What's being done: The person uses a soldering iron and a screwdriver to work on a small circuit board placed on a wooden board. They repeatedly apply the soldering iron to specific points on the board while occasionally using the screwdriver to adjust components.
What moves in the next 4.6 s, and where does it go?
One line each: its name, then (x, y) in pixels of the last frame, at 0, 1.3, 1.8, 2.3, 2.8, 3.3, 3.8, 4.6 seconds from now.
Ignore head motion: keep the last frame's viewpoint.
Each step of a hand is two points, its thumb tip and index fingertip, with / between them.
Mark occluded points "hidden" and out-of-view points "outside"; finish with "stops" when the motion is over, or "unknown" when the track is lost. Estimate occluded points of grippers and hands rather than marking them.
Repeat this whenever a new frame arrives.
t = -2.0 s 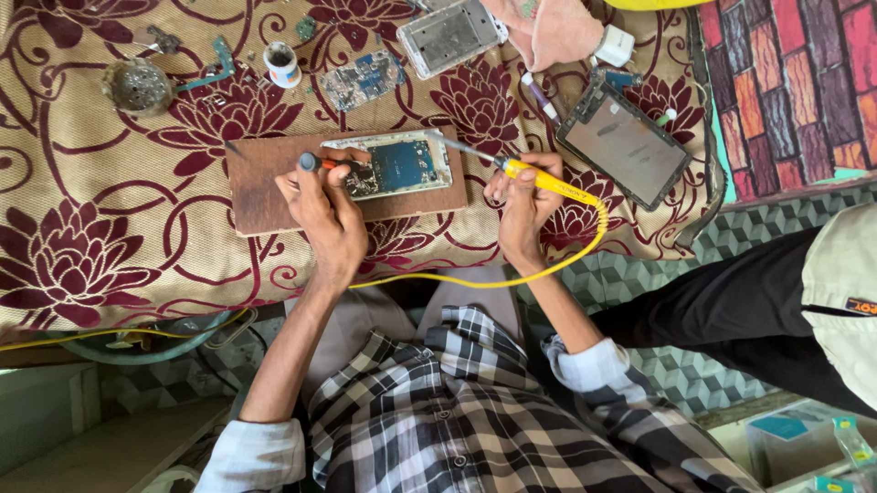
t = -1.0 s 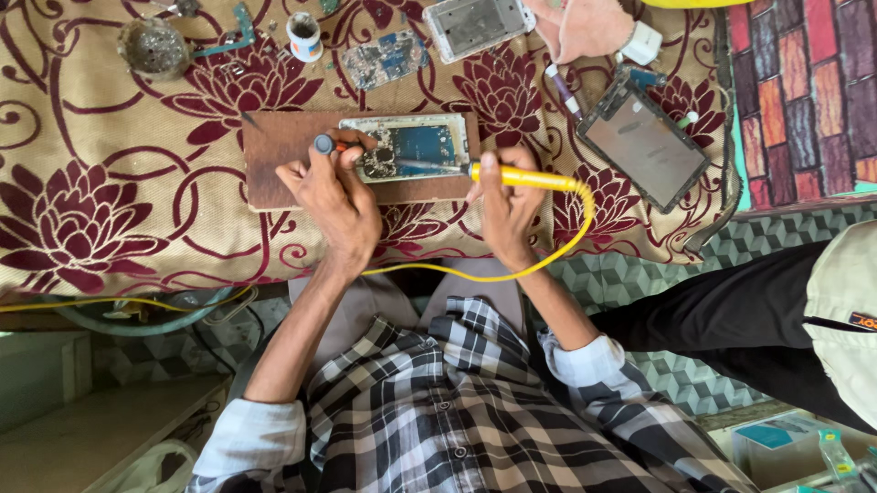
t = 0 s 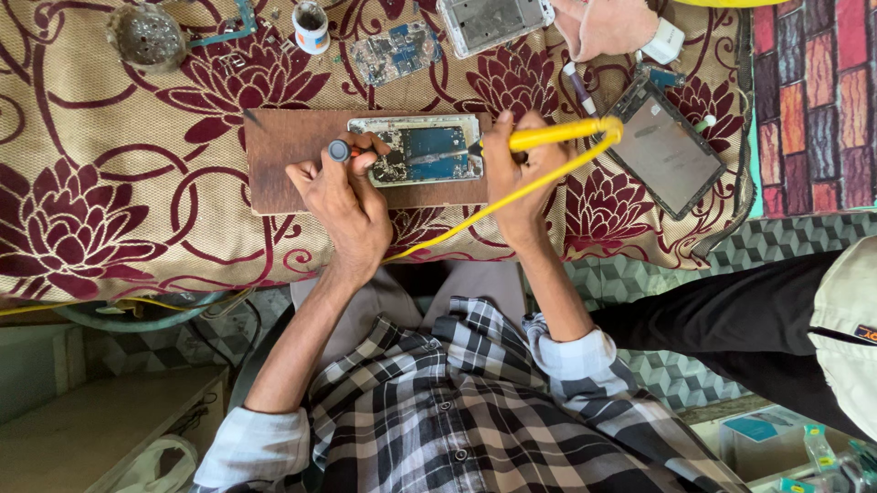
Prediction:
yellow soldering iron: (521, 140) (500, 153) (493, 167) (483, 173) (495, 165) (480, 175) (540, 169) (579, 162)
orange screwdriver with grey cap: (348, 152) (350, 148) hidden hidden hidden hidden (285, 161) (345, 150)
left hand: (351, 161)/(362, 154) (349, 158)/(359, 152) (375, 269)/(389, 267) (413, 272)/(430, 271) (379, 276)/(398, 272) (307, 267)/(336, 257) (299, 161)/(317, 163) (351, 148)/(360, 146)
right hand: (498, 116)/(502, 155) (477, 141)/(480, 169) (476, 151)/(477, 170) (461, 163)/(476, 182) (468, 157)/(480, 181) (451, 164)/(466, 183) (559, 160)/(524, 181) (596, 155)/(571, 158)

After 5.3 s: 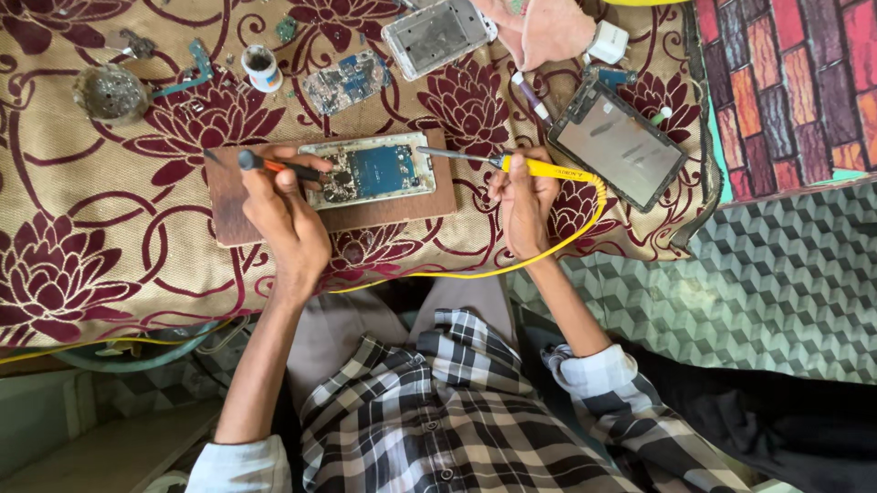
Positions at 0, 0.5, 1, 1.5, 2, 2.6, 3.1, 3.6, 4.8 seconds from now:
orange screwdriver with grey cap: (274, 166) (277, 167) (286, 172) (290, 175) (279, 175) (312, 172) (311, 178) (306, 177) (316, 180)
left hand: (278, 168)/(275, 144) (283, 174)/(290, 151) (290, 180)/(299, 164) (296, 172)/(306, 176) (283, 170)/(284, 157) (319, 172)/(335, 167) (320, 174)/(324, 180) (317, 172)/(317, 174) (332, 178)/(332, 181)

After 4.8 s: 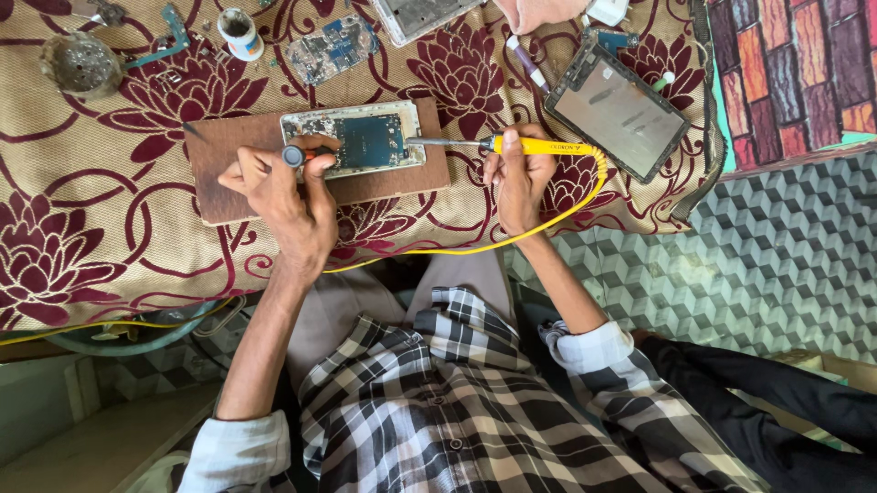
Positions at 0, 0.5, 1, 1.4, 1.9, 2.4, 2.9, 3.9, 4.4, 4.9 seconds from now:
yellow soldering iron: (508, 144) (504, 145) (502, 143) (497, 144) (498, 147) (496, 140) (506, 132) (495, 142) (488, 141) (471, 112)
orange screwdriver with grey cap: (303, 156) (308, 160) (313, 163) (314, 165) (274, 153) (283, 151) (280, 149) (287, 159) stops
left hand: (320, 154)/(319, 157) (320, 161)/(327, 165) (325, 158)/(335, 162) (327, 160)/(333, 165) (292, 145)/(289, 142) (301, 140)/(298, 146) (294, 147)/(291, 151) (310, 152)/(306, 158) (299, 157)/(314, 148) (296, 164)/(315, 154)
right hand: (510, 135)/(500, 142) (503, 137)/(495, 141) (502, 140)/(493, 134) (494, 143)/(492, 135) (497, 145)/(491, 139) (492, 137)/(490, 131) (509, 123)/(498, 122) (496, 131)/(488, 142) (487, 128)/(487, 146) (450, 97)/(469, 125)

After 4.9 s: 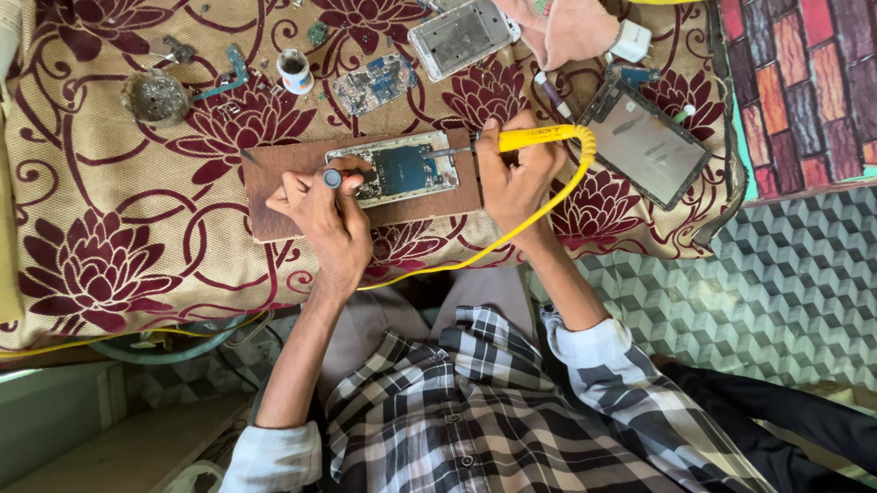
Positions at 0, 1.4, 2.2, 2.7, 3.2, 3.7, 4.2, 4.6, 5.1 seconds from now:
yellow soldering iron: (506, 140) (524, 159) (525, 155) (527, 167) (519, 156) (493, 125) (540, 142) (539, 153) (540, 155)
orange screwdriver with grey cap: (340, 177) (339, 174) (348, 176) (344, 180) (347, 180) (349, 181) (338, 172) (210, 169) (139, 107)
left hand: (343, 182)/(362, 174) (346, 177)/(358, 172) (359, 177)/(364, 173) (353, 179)/(367, 174) (351, 179)/(368, 180) (353, 186)/(371, 179) (345, 172)/(355, 173) (216, 164)/(235, 150) (189, 111)/(113, 107)
right hand: (487, 126)/(503, 152) (530, 140)/(528, 162) (529, 157)/(530, 151) (535, 152)/(533, 167) (517, 136)/(525, 158) (472, 117)/(480, 148) (546, 125)/(538, 138) (552, 135)/(534, 148) (556, 144)/(534, 149)

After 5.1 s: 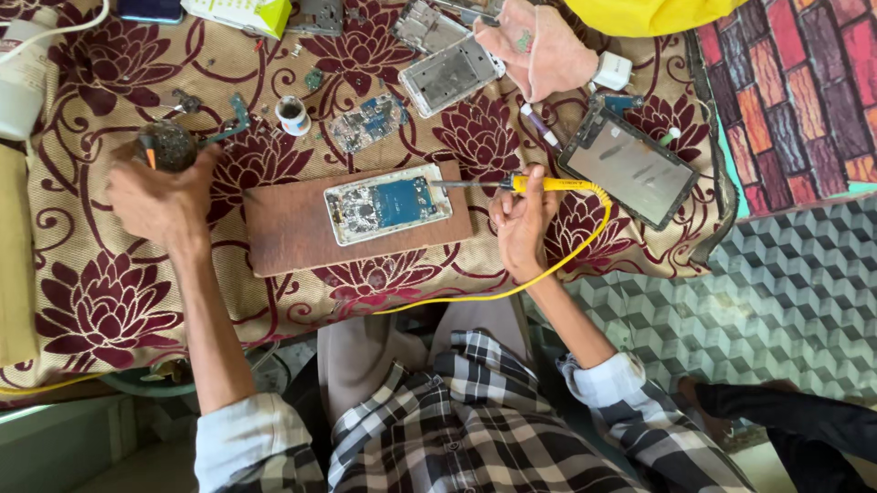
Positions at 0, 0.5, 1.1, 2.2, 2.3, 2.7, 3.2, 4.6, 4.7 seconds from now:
yellow soldering iron: (528, 183) (530, 188) (488, 213) (414, 223) (417, 215) (404, 225) (405, 227) (401, 252) (395, 250)
orange screwdriver with grey cap: (151, 155) (262, 227) (309, 222) (308, 226) (309, 223) stops
round metal tin: (170, 147) (297, 223) (338, 217) stops
white phone frame with blue circuit board: (388, 204) (388, 204) (426, 187) (412, 197) stops
left hand: (197, 157)/(128, 156) (323, 237)/(269, 217) (362, 238)/(309, 208) (366, 240)/(313, 210) (368, 242)/(313, 214) (363, 238)/(310, 211) (360, 235)/(306, 208) (370, 234)/(296, 211) (367, 236)/(286, 208)
right hand: (541, 173)/(522, 178) (545, 180)/(529, 179) (489, 212)/(487, 204) (408, 221)/(408, 211) (410, 215)/(409, 206) (398, 225)/(399, 215) (396, 225)/(396, 215) (381, 247)/(393, 234) (376, 245)/(387, 233)

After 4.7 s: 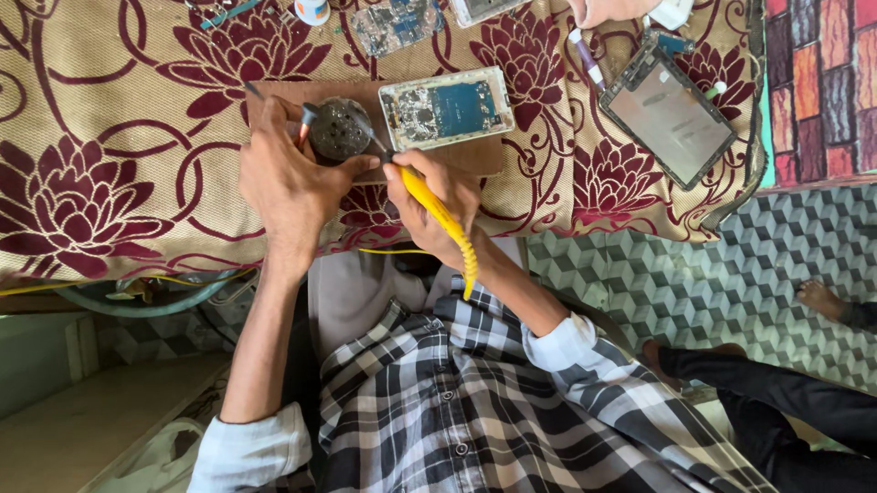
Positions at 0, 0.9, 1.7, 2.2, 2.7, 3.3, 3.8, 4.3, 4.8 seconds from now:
yellow soldering iron: (410, 179) (423, 193) (415, 171) (417, 173) (412, 161) (596, 119) (586, 121) (552, 123) (565, 121)
orange screwdriver with grey cap: (304, 129) (303, 132) (301, 129) (303, 130) (301, 130) (359, 162) (386, 178) (322, 120) (336, 106)
round metal tin: (340, 129) (337, 132) (333, 128) (338, 130) (334, 131) (318, 137) stops
left hand: (374, 160)/(281, 111) (370, 156)/(294, 125) (373, 158)/(271, 103) (372, 158)/(280, 108) (363, 156)/(287, 117) (395, 184)/(366, 143) (365, 168)/(377, 172) (348, 118)/(370, 124) (362, 109)/(363, 110)
right hand: (388, 171)/(403, 158) (399, 189)/(411, 173) (400, 166)/(409, 149) (398, 167)/(407, 150) (398, 158)/(402, 142) (612, 116)/(596, 104) (596, 123)/(591, 108) (564, 125)/(552, 108) (576, 123)/(562, 109)

